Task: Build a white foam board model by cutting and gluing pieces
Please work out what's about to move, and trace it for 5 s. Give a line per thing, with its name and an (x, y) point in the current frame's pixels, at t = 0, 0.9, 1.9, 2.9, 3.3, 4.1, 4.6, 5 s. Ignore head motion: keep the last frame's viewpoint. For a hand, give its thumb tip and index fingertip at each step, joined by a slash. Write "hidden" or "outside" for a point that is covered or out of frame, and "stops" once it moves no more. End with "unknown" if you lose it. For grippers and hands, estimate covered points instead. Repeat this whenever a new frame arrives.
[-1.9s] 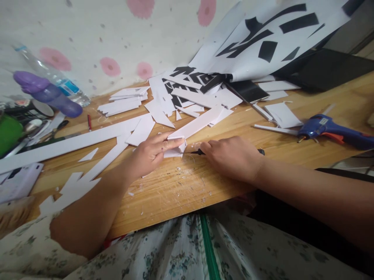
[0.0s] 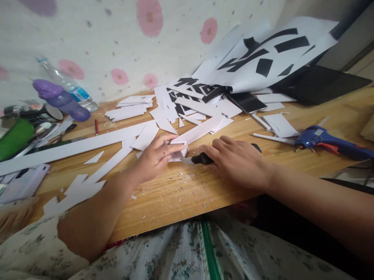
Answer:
black utility knife: (205, 159) (202, 155) (206, 150) (201, 153) (210, 160) (220, 158) (218, 155) (239, 147)
white foam board model assembly: (181, 149) (178, 150) (177, 149) (175, 151) (175, 149) (172, 150) (162, 151) (162, 151)
left hand: (168, 153)/(185, 148) (170, 153)/(185, 144) (167, 153)/(185, 145) (163, 154)/(185, 145) (170, 153)/(182, 145) (179, 170)/(175, 175) (130, 135)/(135, 130) (149, 144)/(145, 132)
right hand: (208, 161)/(203, 151) (216, 150)/(206, 147) (220, 149)/(207, 140) (219, 150)/(204, 143) (222, 157)/(208, 150) (228, 160)/(216, 148) (228, 142)/(214, 138) (204, 108)/(204, 103)

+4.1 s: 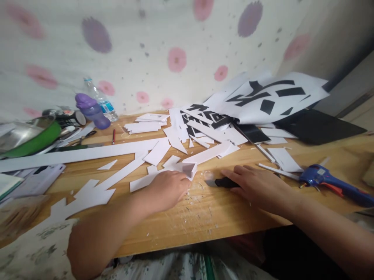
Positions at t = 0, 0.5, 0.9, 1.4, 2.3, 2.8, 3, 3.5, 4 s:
black utility knife: (227, 183) (225, 181) (239, 178) stops
rectangular white foam board piece: (157, 152) (160, 151) (162, 149) (166, 140) (181, 167) (176, 172) (175, 172) stops
left hand: (186, 189)/(182, 193) (145, 148)/(150, 144) (160, 159)/(158, 147) (156, 151)/(157, 140) (165, 162)/(151, 174) (163, 171)/(154, 174) (161, 172)/(153, 175) (156, 174)/(156, 177) (155, 173)/(152, 176)
right hand: (234, 186)/(223, 173) (235, 169)/(222, 163) (213, 134)/(214, 129) (184, 128)/(182, 122) (196, 166)/(202, 169) (197, 173)/(197, 174) (198, 173)/(195, 175) (195, 174)/(191, 175) (194, 174)/(191, 176)

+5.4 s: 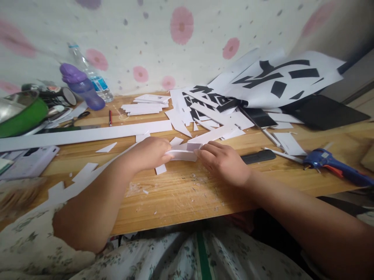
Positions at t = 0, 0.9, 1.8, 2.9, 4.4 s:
black utility knife: (254, 158) (254, 158) (254, 158) (241, 164) (215, 148)
rectangular white foam board piece: (181, 156) (183, 155) (188, 155) stops
left hand: (172, 155)/(165, 159) (176, 154)/(167, 159) (180, 155)/(179, 155) stops
right hand: (200, 156)/(197, 157) (200, 156)/(196, 156) (201, 156)/(197, 158) (255, 163)/(233, 159) (214, 146)/(210, 148)

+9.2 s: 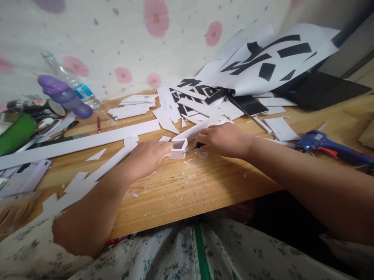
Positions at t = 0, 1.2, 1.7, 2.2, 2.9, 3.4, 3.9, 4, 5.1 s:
black utility knife: (200, 144) (202, 141) (206, 151) (205, 160) (210, 166) (219, 181) (227, 171) stops
white foam board model assembly: (181, 144) (180, 143) (177, 144) (182, 154) stops
rectangular white foam board piece: (176, 154) (177, 154) (173, 155) (174, 169) (171, 181) (162, 205) (163, 190) (165, 183) (160, 157)
left hand: (166, 152)/(166, 155) (167, 152)/(166, 155) (165, 154)/(163, 158) (172, 163)/(174, 164) (175, 175)/(172, 177) (165, 200)/(163, 200) (173, 184)/(173, 183) (167, 178)/(168, 177) (160, 151)/(157, 153)
right hand: (204, 142)/(198, 142) (205, 141)/(199, 139) (203, 156)/(201, 145) (201, 173)/(199, 153) (206, 179)/(201, 155) (216, 191)/(215, 175) (203, 239)/(181, 193) (203, 250)/(185, 205) (299, 129)/(287, 132)

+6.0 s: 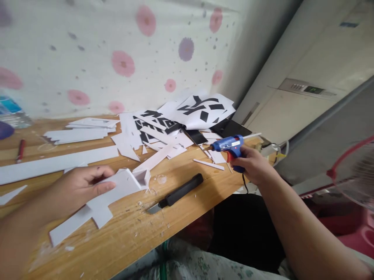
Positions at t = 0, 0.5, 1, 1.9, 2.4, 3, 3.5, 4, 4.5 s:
rectangular white foam board piece: (119, 187) (121, 182) (116, 208) (128, 194) (128, 196) (127, 195) (127, 191) (124, 187) (121, 182)
blue hot glue gun: (229, 145) (196, 166) (192, 163) (189, 181) (189, 182) (187, 187) (186, 195) (180, 206) (177, 216)
left hand: (118, 180)/(115, 186) (119, 179)/(109, 183) (119, 198)/(104, 202) (127, 178)/(129, 177) (126, 179)/(127, 181) (125, 179)/(125, 180) (124, 177)/(123, 179) (121, 174)/(123, 175) (119, 169)/(119, 173)
right hand: (231, 160)/(230, 158) (189, 179)/(192, 176) (187, 173)/(191, 171) (177, 187)/(182, 190) (177, 187)/(185, 190) (175, 193)/(182, 195) (174, 200)/(181, 199) (176, 210)/(177, 208) (174, 219)/(175, 214)

